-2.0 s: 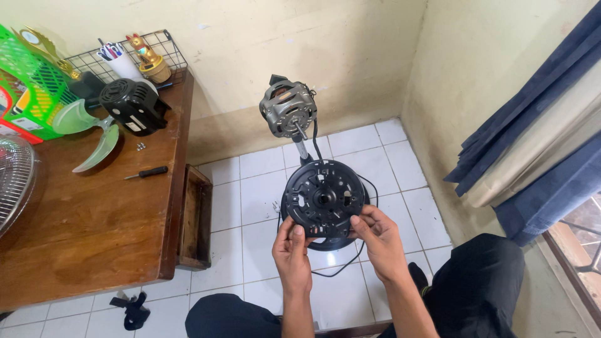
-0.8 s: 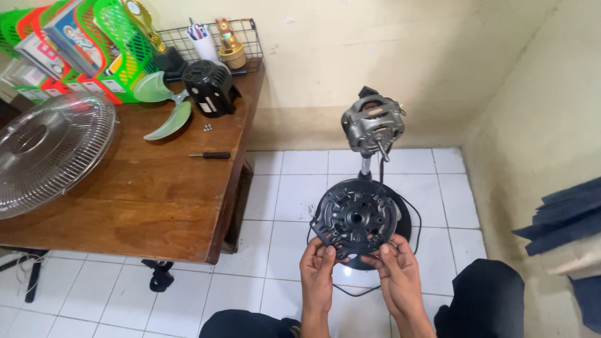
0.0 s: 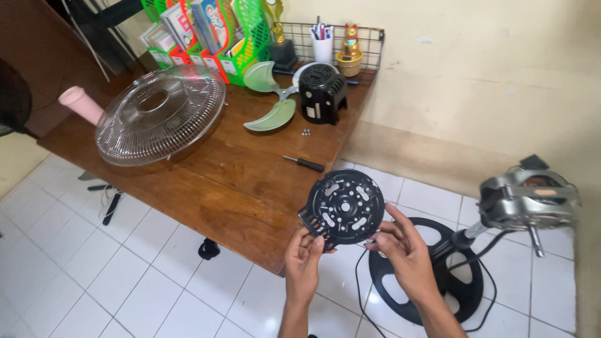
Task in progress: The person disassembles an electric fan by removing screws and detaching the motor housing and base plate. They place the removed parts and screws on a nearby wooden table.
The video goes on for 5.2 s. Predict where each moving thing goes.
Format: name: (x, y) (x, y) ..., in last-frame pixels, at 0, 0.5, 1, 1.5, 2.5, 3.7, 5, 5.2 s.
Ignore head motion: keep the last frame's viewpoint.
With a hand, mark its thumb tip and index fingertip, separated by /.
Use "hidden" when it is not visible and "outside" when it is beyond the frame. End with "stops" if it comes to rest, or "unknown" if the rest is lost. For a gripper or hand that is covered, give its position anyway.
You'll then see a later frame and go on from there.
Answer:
round black plastic motor cover plate: (345, 207) (256, 152) (236, 147) (234, 143) (237, 133) (238, 129) stops
black-handled screwdriver: (305, 163) (305, 163) (305, 163) (305, 163) (325, 125) (322, 119) (340, 121) (340, 121)
left hand: (320, 237)/(322, 225) (247, 180)/(237, 171) (234, 166)/(228, 169) (233, 164)/(217, 161) (239, 153)/(230, 149) (239, 151)/(228, 144) (373, 183)/(360, 158) (463, 191)/(453, 150)
right hand: (379, 237)/(386, 206) (280, 169)/(285, 150) (251, 154)/(261, 141) (248, 154)/(260, 137) (334, 132)/(340, 127) (329, 127)/(334, 120) (418, 242)/(430, 209) (528, 206)/(542, 181)

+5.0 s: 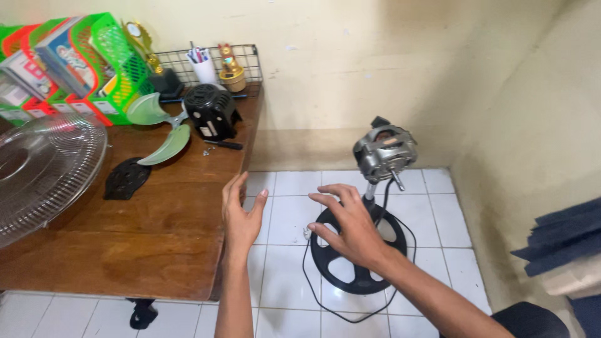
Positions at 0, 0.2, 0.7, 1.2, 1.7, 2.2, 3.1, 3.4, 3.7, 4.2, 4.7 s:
grey metal fan motor: (386, 152) (386, 152) (384, 132) (383, 133) (380, 143) (389, 139) (387, 152) (379, 150) (382, 148) (378, 149) (377, 148)
left hand: (266, 189)/(247, 170) (330, 173)/(311, 142) (376, 119)/(370, 107) (376, 125)/(375, 110) (366, 125)/(355, 112) (375, 133)/(364, 118) (366, 136)/(378, 125) (359, 132)/(359, 120) (368, 129)/(361, 118) (376, 144)/(352, 124) (359, 134)/(354, 117)
right hand: (312, 228)/(311, 196) (371, 169)/(373, 148) (387, 131)/(375, 118) (386, 132)/(377, 119) (382, 135)/(383, 120) (373, 137)/(382, 119) (386, 135)/(386, 124) (376, 130)/(365, 118) (381, 136)/(378, 121) (385, 130)/(385, 129) (387, 138)/(393, 136)

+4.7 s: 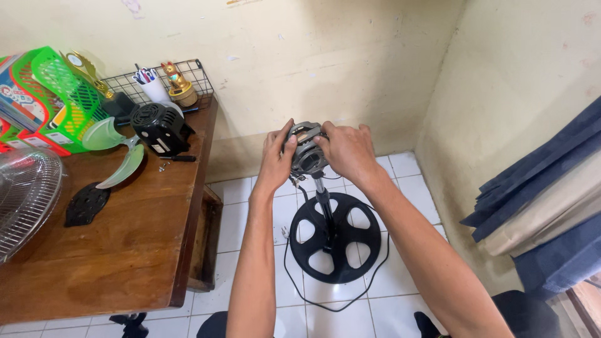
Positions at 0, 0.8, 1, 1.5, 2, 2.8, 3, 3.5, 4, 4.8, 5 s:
left hand: (294, 136)/(291, 121) (292, 138)/(291, 122) (298, 138)/(291, 119) (299, 137)/(297, 123) (305, 136)/(297, 124) (315, 143)/(299, 124) stops
right hand: (315, 138)/(323, 135) (303, 141)/(305, 119) (307, 141)/(305, 123) (328, 176)/(320, 162) (320, 181)/(317, 166) (323, 178)/(336, 172) (322, 190)/(333, 178) (326, 184)/(319, 169) (317, 187)/(315, 173) (312, 186)/(316, 166) (311, 186)/(316, 167)

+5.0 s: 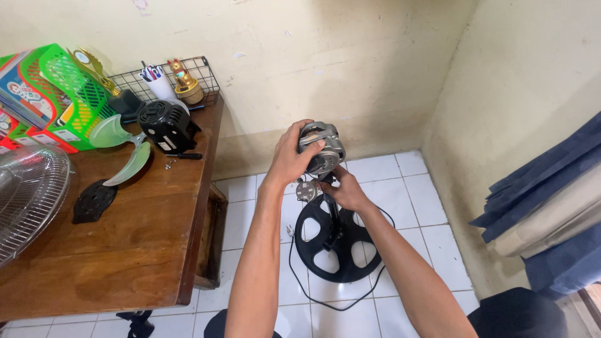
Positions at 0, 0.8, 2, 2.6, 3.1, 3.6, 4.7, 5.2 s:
left hand: (321, 143)/(309, 122) (300, 132)/(304, 121) (302, 137)/(305, 122) (302, 136)/(297, 119) (294, 196)/(281, 167) (254, 239)/(232, 212) (197, 211)/(180, 203) (199, 209)/(183, 204)
right hand: (317, 187)/(323, 167) (350, 154)/(354, 140) (324, 155)/(327, 149) (324, 161)/(327, 149) (317, 195)/(320, 163) (269, 245)/(264, 213) (200, 199)/(193, 177) (192, 170)/(193, 154)

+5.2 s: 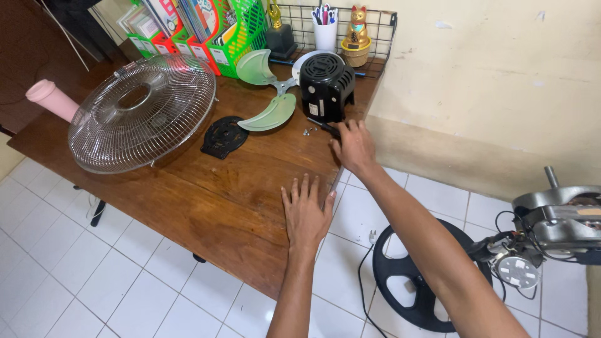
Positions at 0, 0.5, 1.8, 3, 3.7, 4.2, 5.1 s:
black-handled screwdriver: (326, 127) (325, 128) (362, 182) outside outside outside outside
grey metal fan motor: (565, 223) (565, 223) (565, 223) (579, 215) (569, 202) (566, 198) (568, 206)
left hand: (333, 193)/(314, 178) (332, 192)/(313, 178) (324, 186)/(310, 174) (573, 242)/(593, 197) (585, 210)/(580, 186) (582, 205)/(558, 188) outside/(566, 196)
right hand: (332, 142)/(339, 126) (329, 143)/(338, 127) (368, 194)/(371, 189) outside outside outside outside

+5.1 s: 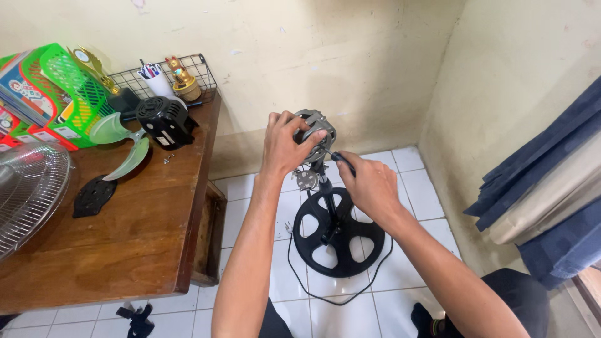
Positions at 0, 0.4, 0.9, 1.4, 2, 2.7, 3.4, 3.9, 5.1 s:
left hand: (325, 134)/(306, 130) (326, 134)/(316, 118) (319, 130)/(313, 115) (316, 135)/(313, 118) (316, 133)/(312, 116) (313, 132)/(310, 117) (311, 134)/(309, 117) stops
right hand: (339, 164)/(341, 156) (347, 164)/(343, 147) (338, 154)/(342, 152) (336, 161)/(339, 150) (332, 158)/(340, 159) (331, 155)/(342, 162) (329, 155)/(341, 164) (329, 161)/(336, 154) (331, 160)/(344, 166)

